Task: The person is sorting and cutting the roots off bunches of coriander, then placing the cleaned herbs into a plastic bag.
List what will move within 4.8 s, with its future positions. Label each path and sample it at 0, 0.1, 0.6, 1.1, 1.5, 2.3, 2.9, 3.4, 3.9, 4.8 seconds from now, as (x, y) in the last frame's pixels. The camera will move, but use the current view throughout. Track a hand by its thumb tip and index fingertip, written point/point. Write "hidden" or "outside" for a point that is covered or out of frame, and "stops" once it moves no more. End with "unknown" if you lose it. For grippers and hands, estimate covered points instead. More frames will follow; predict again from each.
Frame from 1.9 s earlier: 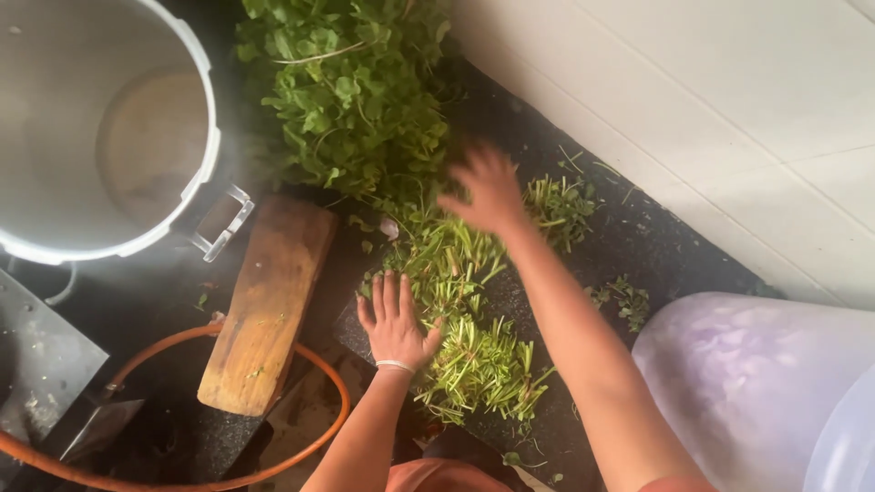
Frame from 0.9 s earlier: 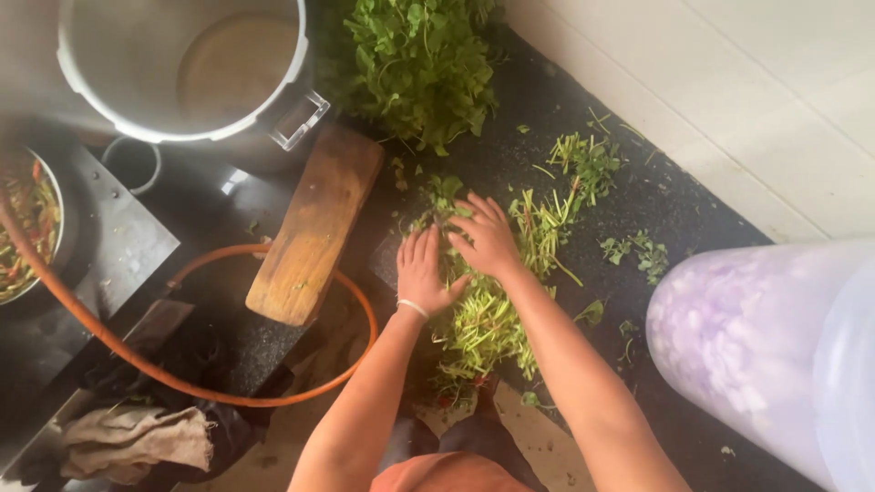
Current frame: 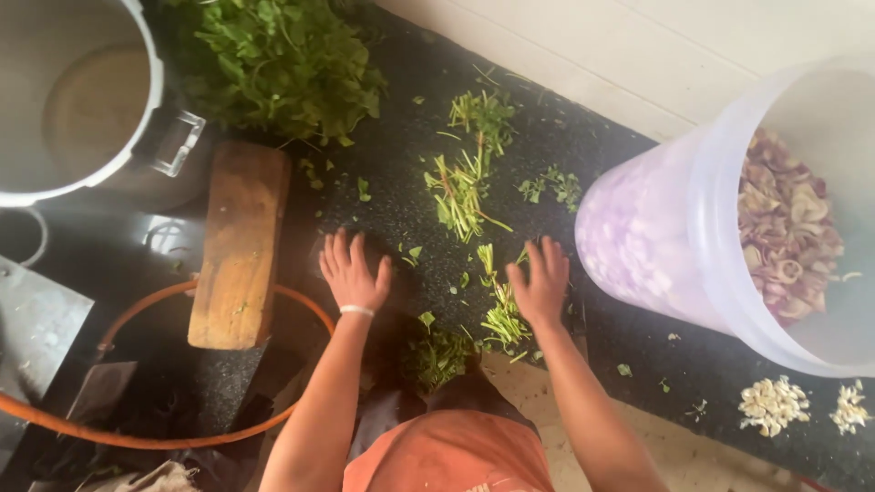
pile of chopped green stems: (472, 260) (471, 260) (465, 169) (437, 246) (417, 361) (447, 363) stops
left hand: (386, 259)/(361, 236) (388, 245)/(360, 223) (379, 240)/(356, 220) (379, 238)/(356, 220) (387, 245)/(360, 224) (417, 268)/(404, 238) (447, 294)/(434, 260) (458, 379)/(446, 358) (551, 469)/(539, 455) (492, 410)/(484, 403)
right hand: (508, 265)/(526, 243) (469, 290)/(488, 260) (516, 151)/(552, 135) (402, 240)/(400, 207) (434, 328)/(437, 308) (503, 348)/(526, 320) (510, 363)/(530, 330) (558, 418)/(533, 428) (647, 379)/(647, 390) (637, 411)/(637, 407)

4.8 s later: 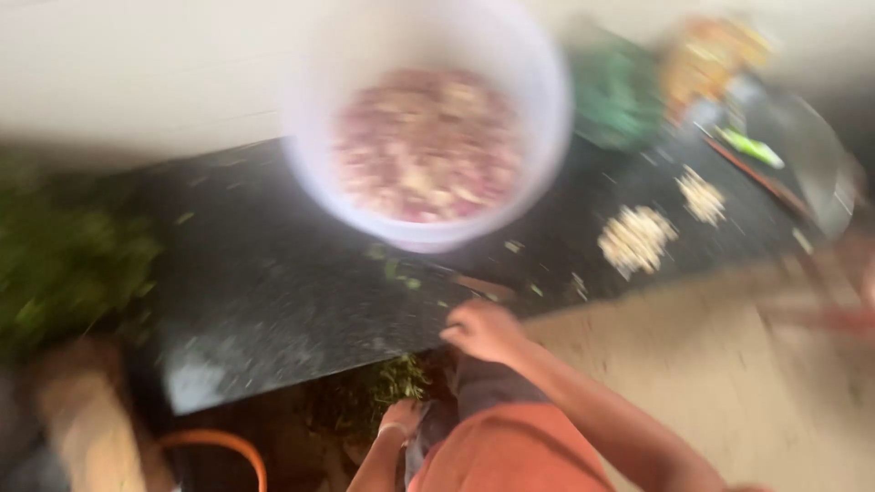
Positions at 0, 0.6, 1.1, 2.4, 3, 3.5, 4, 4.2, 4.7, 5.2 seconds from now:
left hand: (418, 405)/(414, 403) (546, 385)/(541, 380) (732, 410)/(718, 400) outside outside outside outside outside outside outside

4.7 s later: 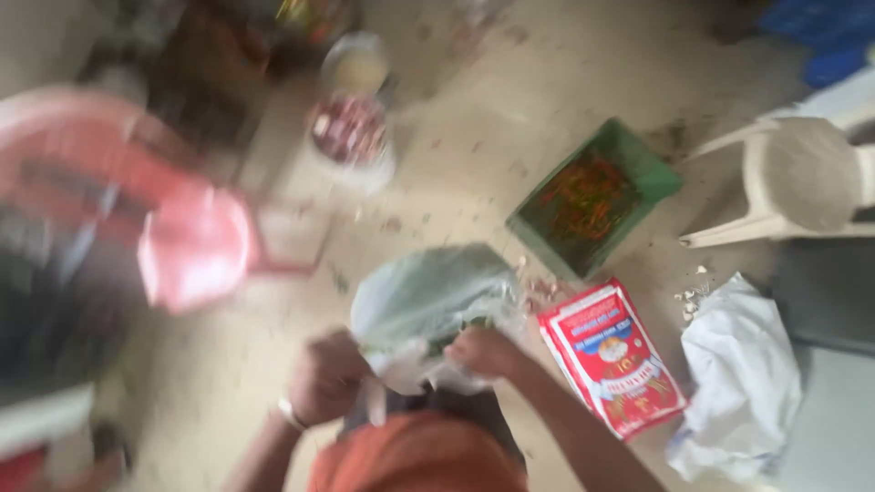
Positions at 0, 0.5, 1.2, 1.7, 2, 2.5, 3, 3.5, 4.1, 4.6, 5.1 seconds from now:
translucent plastic bag: (435, 307) (266, 463) outside outside outside outside outside outside outside outside outside
left hand: (355, 376)/(371, 376) outside outside outside outside outside unknown
right hand: (454, 357)/(464, 359) (320, 458)/(319, 356) outside outside outside outside outside outside outside outside outside

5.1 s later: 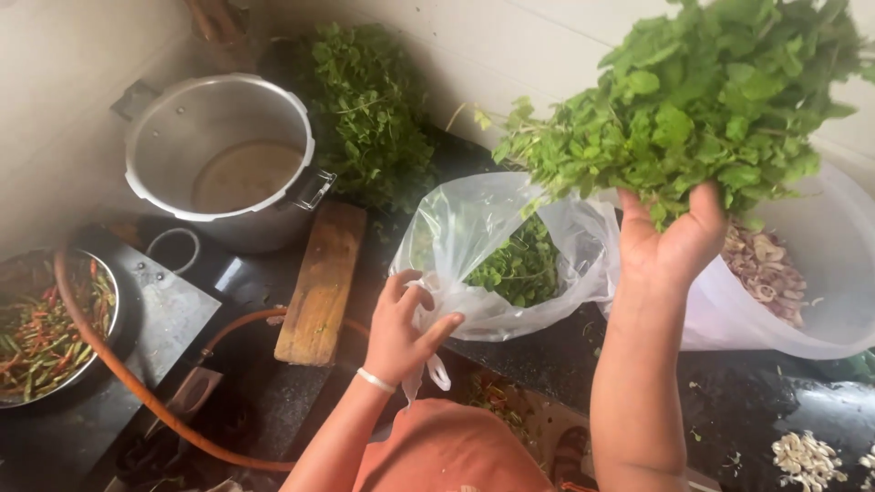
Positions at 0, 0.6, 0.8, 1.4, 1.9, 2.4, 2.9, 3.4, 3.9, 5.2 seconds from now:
translucent plastic bag: (499, 260) (462, 258) (449, 253) (497, 242) (509, 251) (506, 257) (498, 256) (473, 253) (422, 261) (494, 257)
bunch of mint: (690, 109) (358, 28) (364, 92) (364, 92) (364, 92) (364, 92) (364, 92) (364, 92) hidden hidden
bunch of mint: hidden hidden hidden hidden (491, 293) (602, 238) (624, 231) (559, 25) (337, 83) (337, 83)
left hand: (456, 317)/(430, 306) (408, 297)/(404, 269) (407, 301)/(395, 267) (421, 284)/(416, 209) (424, 289)/(425, 201) (448, 309)/(455, 217) (449, 306)/(441, 221) (420, 330)/(413, 250) (390, 315)/(374, 245) (427, 336)/(432, 240)
right hand: (698, 170)/(701, 144) (381, 80)/(382, 63) (350, 149)/(343, 121) (468, 289)/(459, 291) (546, 283)/(519, 256) (653, 208)/(650, 205) (679, 200)/(652, 191) outside (338, 113)/(334, 63) (520, 315)/(490, 284)

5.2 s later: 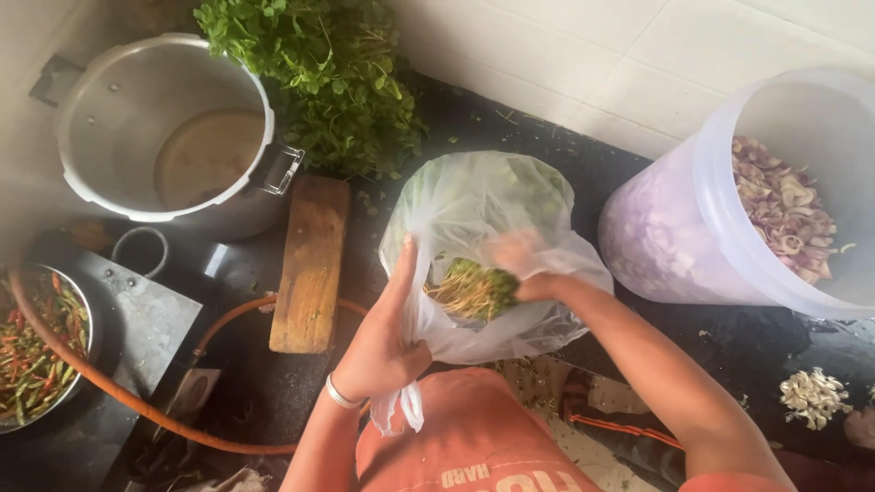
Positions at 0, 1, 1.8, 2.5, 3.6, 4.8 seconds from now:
translucent plastic bag: (485, 253) (498, 232) (489, 248) (480, 235) (485, 257) (519, 285)
bunch of coriander with roots: (485, 284) (786, 15) (540, 159) stops
bunch of coriander with roots: hidden (483, 266) (480, 269) (716, 37) (555, 140) (555, 140)
bunch of coriander with roots: hidden hidden hidden hidden (464, 244) (507, 318)
left hand: (415, 348)/(411, 240) (427, 348)/(428, 246) (443, 351)/(443, 245) (437, 347)/(434, 241) (418, 343)/(401, 237) (460, 351)/(464, 278)
right hand: (522, 284)/(488, 254) (746, 41)/outside (492, 287)/(470, 273) (597, 89)/(624, 25) (485, 261)/(463, 251) (514, 342)/(494, 335)

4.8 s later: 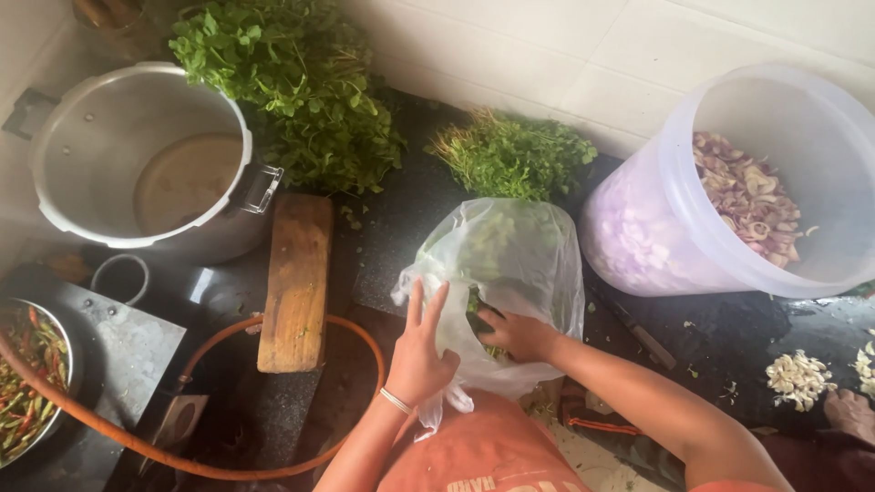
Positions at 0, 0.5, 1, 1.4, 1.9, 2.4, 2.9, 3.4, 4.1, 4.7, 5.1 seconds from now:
translucent plastic bag: (499, 287) (474, 278) (462, 284) (466, 262) (476, 260) (473, 274) (461, 286) (447, 295) (476, 283) (470, 279) (466, 295)
bunch of coriander with roots: (492, 321) (481, 257) (602, 168) (684, 24) (535, 143) (535, 143) (535, 143) (535, 143) (535, 143) hidden hidden
bunch of coriander with roots: hidden hidden hidden hidden (465, 273) (465, 273) (446, 304) (485, 274) (587, 79) (525, 150) (525, 150)
left hand: (445, 356)/(445, 283) (416, 348)/(425, 333) (409, 344)/(413, 337) (406, 345)/(413, 333) (394, 359)/(389, 299) (408, 354)/(393, 296) (380, 370)/(366, 298) (386, 363)/(370, 281) (405, 361)/(389, 270) (413, 368)/(377, 276) (395, 380)/(369, 287)
right hand: (502, 346)/(481, 340) (506, 265)/(495, 249) (724, 145)/(692, 119) outside (449, 302)/(441, 300) (425, 334)/(417, 327) (471, 310)/(435, 290) (505, 306)/(495, 247) (534, 102)/(567, 23) (454, 315)/(437, 324) (424, 310)/(405, 291)

